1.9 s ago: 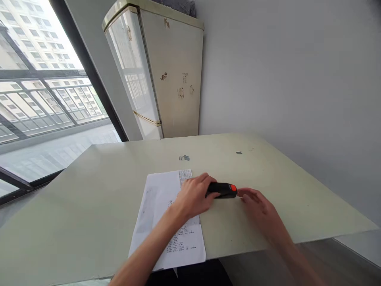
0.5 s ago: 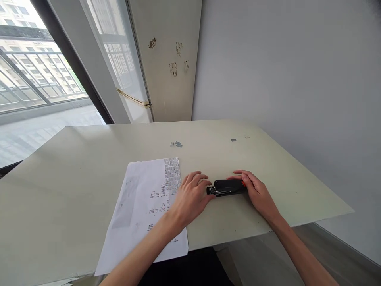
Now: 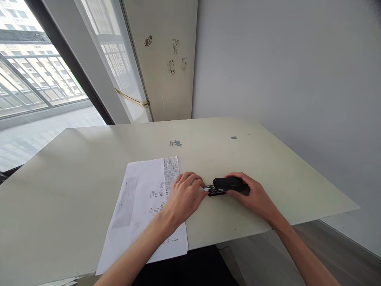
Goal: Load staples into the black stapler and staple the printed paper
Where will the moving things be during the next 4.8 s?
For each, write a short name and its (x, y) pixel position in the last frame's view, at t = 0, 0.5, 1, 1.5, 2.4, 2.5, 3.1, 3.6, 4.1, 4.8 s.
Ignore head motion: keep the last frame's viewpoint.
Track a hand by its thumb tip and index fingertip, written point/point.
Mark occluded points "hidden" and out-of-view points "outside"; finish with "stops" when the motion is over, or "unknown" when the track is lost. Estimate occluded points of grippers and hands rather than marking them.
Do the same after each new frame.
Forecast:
silver strip of staples: (172, 144) (172, 144) (170, 143) (170, 149) (185, 179) (185, 179) (178, 189) (193, 188) (204, 188) (205, 188)
left hand: (208, 191)/(207, 189) (186, 168)/(184, 161) (172, 146)/(170, 144) (171, 151)/(169, 150) (180, 180)/(182, 180) (179, 179)/(181, 184) (177, 185)/(171, 185) (190, 189)/(191, 189) (199, 189)/(201, 190) (201, 189)/(202, 189)

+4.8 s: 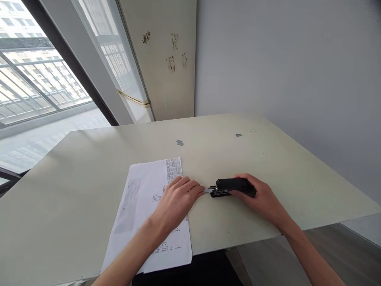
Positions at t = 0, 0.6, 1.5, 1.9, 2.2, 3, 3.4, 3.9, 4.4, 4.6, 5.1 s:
black stapler with orange button: (233, 187) (232, 187) (233, 187) (233, 187) (233, 187) (233, 187) (231, 191) (232, 190) (229, 193) (222, 193) (218, 193)
printed white paper: (151, 211) (151, 211) (151, 211) (151, 211) (151, 211) (151, 211) (151, 211) (151, 211) (153, 215) (155, 215) (172, 218)
left hand: (203, 191)/(205, 191) (202, 191)/(203, 191) (204, 191)/(204, 192) (206, 191)/(206, 191) (208, 192)/(205, 191) (204, 196)/(202, 190) (209, 198)/(205, 199) (220, 190)/(209, 191) (164, 163)/(161, 160) (160, 164)/(157, 163) (176, 162)/(176, 166)
right hand: (232, 189)/(233, 182) (231, 188)/(232, 182) (232, 189)/(233, 182) (232, 189)/(233, 182) (233, 189)/(233, 182) (232, 189)/(233, 182) (231, 192)/(233, 188) (231, 192)/(234, 188) (227, 197)/(228, 190) (217, 199)/(218, 192) (211, 199)/(210, 188)

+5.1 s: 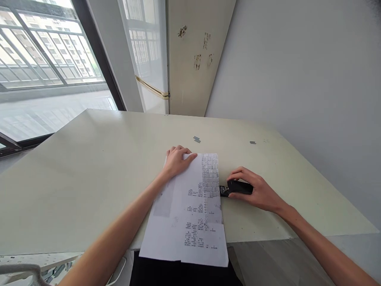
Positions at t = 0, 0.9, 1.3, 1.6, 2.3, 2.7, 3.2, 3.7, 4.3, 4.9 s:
black stapler with orange button: (237, 188) (236, 189) (234, 189) (233, 190) (230, 190) (230, 190) (230, 190) (232, 190) (235, 190) (255, 189)
printed white paper: (188, 205) (202, 207) (203, 205) (204, 204) (204, 202) (204, 202) (205, 203) (206, 203) (201, 202) (183, 202)
left hand: (195, 154)/(193, 158) (220, 223)/(225, 200) (226, 223)/(229, 198) (227, 221)/(229, 198) (228, 221)/(231, 197) (228, 221)/(230, 197) (229, 221)/(230, 197) (228, 220)/(229, 195) (222, 218)/(225, 197) (160, 205)/(165, 181)
right hand: (230, 192)/(228, 183) (228, 162)/(220, 162) (224, 164)/(219, 162) (222, 166)/(219, 163) (219, 168)/(217, 165) (219, 169)/(216, 165) (218, 169)/(216, 166) (216, 172)/(213, 165) (231, 173)/(223, 167) (256, 193)/(254, 185)

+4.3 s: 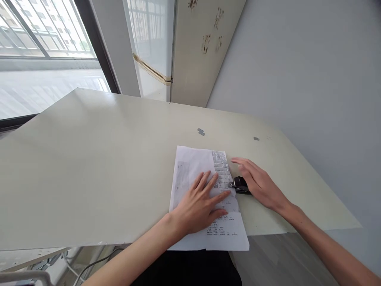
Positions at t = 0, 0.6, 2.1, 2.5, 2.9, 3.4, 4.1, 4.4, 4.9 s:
black stapler with orange button: (242, 185) (259, 185) (280, 182) (312, 182) (245, 150) (212, 153) (210, 153) (211, 154) (198, 159)
printed white paper: (205, 196) (187, 196) (228, 193) (279, 182) (281, 185) stops
left hand: (227, 213)/(231, 192) (165, 198)/(170, 174) (223, 193)/(228, 176) (278, 180)/(277, 172) (214, 148)/(214, 149) (192, 139)/(193, 142) (161, 126)/(164, 126) (178, 129)/(180, 133) (172, 135)/(181, 133)
right hand: (239, 168)/(229, 162) (260, 189)/(258, 181) (287, 188)/(279, 183) (319, 189)/(315, 183) (251, 155)/(247, 152) (215, 154)/(213, 151) (225, 144)/(216, 149) (213, 156)/(213, 152) (204, 151)/(200, 161)

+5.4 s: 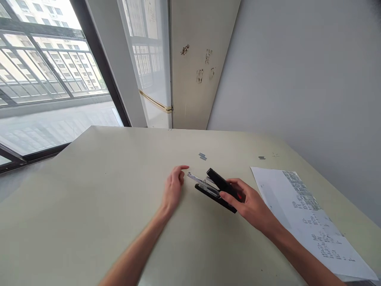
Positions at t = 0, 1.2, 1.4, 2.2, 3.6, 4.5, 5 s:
black stapler with orange button: (220, 191) (180, 155) (180, 155) (180, 155) (180, 155) (180, 155) (176, 155)
printed white paper: (302, 216) (302, 216) (302, 216) (299, 213) (270, 221) (182, 233) (177, 233)
silver strip of staples: hidden (181, 178) (182, 178) (259, 161) stops
left hand: (181, 169)/(184, 168) (173, 165)/(183, 160) (176, 165)/(187, 161) (177, 166)/(182, 165) (180, 166)/(183, 166) (204, 209)/(209, 185) (199, 213)/(203, 186)
right hand: (220, 191)/(220, 186) (185, 175)/(188, 172) (188, 179)/(190, 179) (274, 178)/(270, 173) (285, 227)/(291, 203) (230, 187)/(227, 174) (174, 157)/(172, 149)

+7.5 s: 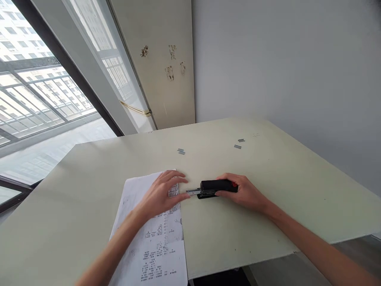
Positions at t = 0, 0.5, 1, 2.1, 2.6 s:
silver strip of staples: (182, 153) (183, 154) (181, 155) (191, 192) (193, 193)
left hand: (188, 190)/(188, 183) (184, 156)/(185, 157) (185, 157)/(181, 158) (193, 192)/(193, 191) (190, 198)/(191, 194)

